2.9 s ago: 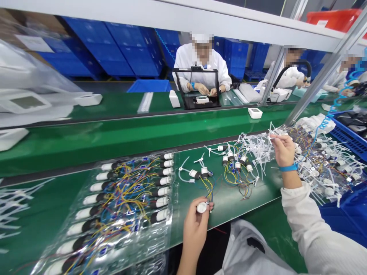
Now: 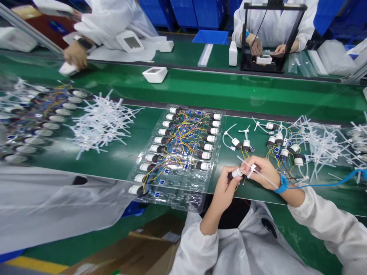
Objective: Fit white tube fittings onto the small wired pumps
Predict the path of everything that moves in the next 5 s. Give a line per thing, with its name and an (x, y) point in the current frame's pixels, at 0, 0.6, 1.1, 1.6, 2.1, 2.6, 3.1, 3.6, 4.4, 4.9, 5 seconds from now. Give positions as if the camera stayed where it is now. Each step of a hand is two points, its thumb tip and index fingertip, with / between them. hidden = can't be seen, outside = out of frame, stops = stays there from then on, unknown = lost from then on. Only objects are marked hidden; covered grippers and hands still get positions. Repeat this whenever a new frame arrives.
small black and white wired pump: (235, 174) (235, 175) (235, 175) (235, 176) (229, 167) (229, 168) (229, 169) (230, 170) (231, 172) stops
white tube fitting: (253, 168) (254, 168) (254, 169) (252, 171) (239, 152) (241, 156) (241, 158) (242, 160) (244, 163) (246, 168) (244, 166)
left hand: (239, 176)/(237, 171) (238, 177)/(236, 172) (239, 178)/(236, 173) (239, 178)/(236, 174) (236, 170)/(231, 160) (237, 171)/(231, 159) (237, 170)/(230, 158) (238, 171)/(231, 160) (240, 173)/(234, 165) (242, 176)/(238, 171) (241, 175)/(237, 170)
right hand: (242, 175)/(246, 174) (244, 173)/(240, 175) (242, 175)/(241, 175) (242, 174)/(239, 176) (250, 156)/(245, 158) (244, 167)/(244, 166) (240, 169)/(245, 165) (240, 171)/(246, 167) (241, 171)/(240, 171) (242, 175)/(242, 178) (242, 174)/(240, 175)

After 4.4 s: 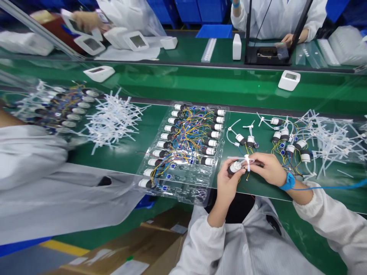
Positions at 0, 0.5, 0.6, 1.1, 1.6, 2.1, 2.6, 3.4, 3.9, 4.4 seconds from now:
small black and white wired pump: (235, 167) (236, 169) (234, 169) (234, 170) (235, 165) (239, 170) (242, 191) (192, 197) (194, 194) (194, 194)
white tube fitting: (247, 159) (250, 164) (248, 161) (247, 164) (245, 154) (256, 161) (264, 184) (203, 206) (209, 195) (210, 194)
left hand: (244, 169)/(238, 160) (246, 172)/(242, 167) (244, 171)/(240, 166) (243, 172)/(240, 167) (242, 169)/(237, 160) (245, 173)/(243, 163) (242, 196)/(247, 186) (187, 204)/(198, 193) (187, 202)/(197, 193) (189, 199)/(198, 191)
right hand: (245, 167)/(244, 166) (245, 170)/(245, 173) (246, 169)/(244, 171) (246, 171)/(243, 174) (245, 165)/(242, 166) (252, 168)/(248, 165) (262, 196)/(248, 184) (206, 208)/(194, 207) (243, 157)/(239, 149) (249, 145)/(247, 139)

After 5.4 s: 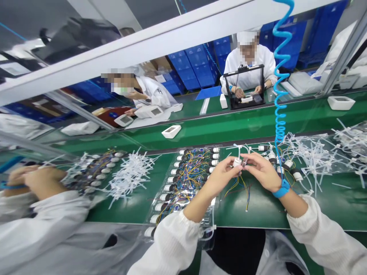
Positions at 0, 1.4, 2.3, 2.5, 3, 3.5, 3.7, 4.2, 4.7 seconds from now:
white tube fitting: (213, 228) (213, 228) (213, 228) (213, 228) (213, 228) (213, 228) (213, 228) (213, 228) (208, 241)
small wired pump with white tubing: (237, 163) (199, 217) (200, 223) stops
left hand: (245, 167)/(243, 162) (198, 221)/(203, 221) (208, 229)/(208, 229) (206, 232)/(209, 221) (187, 185)/(190, 179) (185, 184)/(186, 184) (183, 183)/(185, 182) (183, 183)/(184, 178) (184, 182)/(185, 179)
right hand: (244, 167)/(239, 156) (231, 261)/(209, 264) (234, 269)/(211, 269) (233, 268)/(211, 270) (234, 269)/(213, 268) (234, 270)/(214, 269) (234, 270)/(214, 269) (234, 269)/(215, 268) (220, 236)/(221, 245)

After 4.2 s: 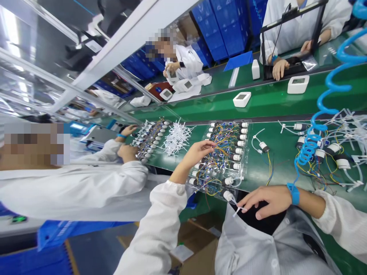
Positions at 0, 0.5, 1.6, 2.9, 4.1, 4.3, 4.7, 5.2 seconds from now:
white tube fitting: (239, 209) (241, 196) hidden (242, 199) stops
small black and white wired pump: (235, 166) (235, 166) (235, 166) (231, 161) (272, 175) (273, 192) (274, 184) (288, 190)
left hand: (215, 150)/(215, 146) (216, 149)/(217, 147) (218, 155)/(220, 149) (211, 152)/(214, 145) (271, 182)/(268, 171) (275, 193)/(269, 183) (274, 180)/(272, 179) (295, 186)/(303, 190)
right hand: (256, 223)/(241, 217) (248, 197)/(247, 203) (226, 201)/(230, 197) (224, 152)/(224, 155) (240, 160)/(245, 163) (230, 182)/(239, 186) (284, 162)/(278, 154) outside

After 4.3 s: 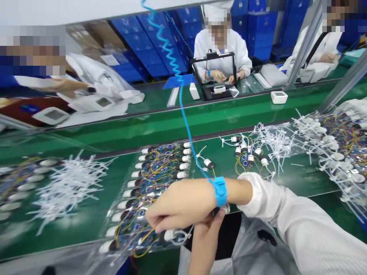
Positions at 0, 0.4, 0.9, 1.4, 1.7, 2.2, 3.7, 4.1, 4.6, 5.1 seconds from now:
small black and white wired pump: (222, 209) (222, 200) (236, 200) (226, 194) (219, 190) (218, 184) (224, 180) (221, 180) (224, 182) (224, 181)
white tube fitting: hidden hidden hidden (297, 134) (229, 163) (215, 178) (221, 162) (226, 155) (223, 169) (228, 167)
left hand: (220, 210)/(216, 202) (217, 197)/(217, 197) (238, 195)/(244, 195) (219, 184)/(224, 183) (207, 180)/(211, 178) (205, 181)/(211, 176) (214, 181)/(215, 174) (216, 183)/(212, 173) (221, 187)/(215, 175) (220, 186)/(215, 174)
right hand: (153, 227)/(164, 228) (212, 179)/(209, 172) (291, 145)/(289, 140) (294, 134)/(295, 133) (235, 166)/(239, 163) (212, 184)/(217, 182) (220, 168)/(222, 170) (223, 164)/(227, 162) (219, 176)/(222, 173) (218, 175)/(222, 172)

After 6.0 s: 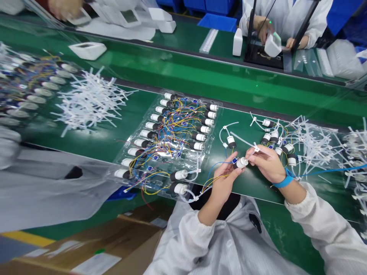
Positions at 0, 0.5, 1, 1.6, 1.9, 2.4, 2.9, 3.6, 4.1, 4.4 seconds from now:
small black and white wired pump: (241, 163) (241, 164) (243, 165) (244, 165) (245, 167) (242, 170) (244, 165) (242, 168) stops
white tube fitting: (256, 149) (256, 150) (256, 155) (258, 156) (258, 161) (261, 169) (256, 154) (249, 163) stops
left hand: (241, 168)/(237, 153) (241, 169)/(236, 153) (244, 170)/(239, 155) (245, 170)/(240, 156) (245, 172)/(242, 159) (236, 166)/(240, 159) (240, 164)/(241, 161) (237, 164)/(238, 163) stops
right hand: (247, 158)/(247, 155) (247, 160)/(250, 158) (246, 162)/(248, 163) (250, 161)/(248, 163) (251, 165)/(251, 170) (278, 153)/(260, 154) (254, 153)/(247, 149) (244, 163)/(243, 163) stops

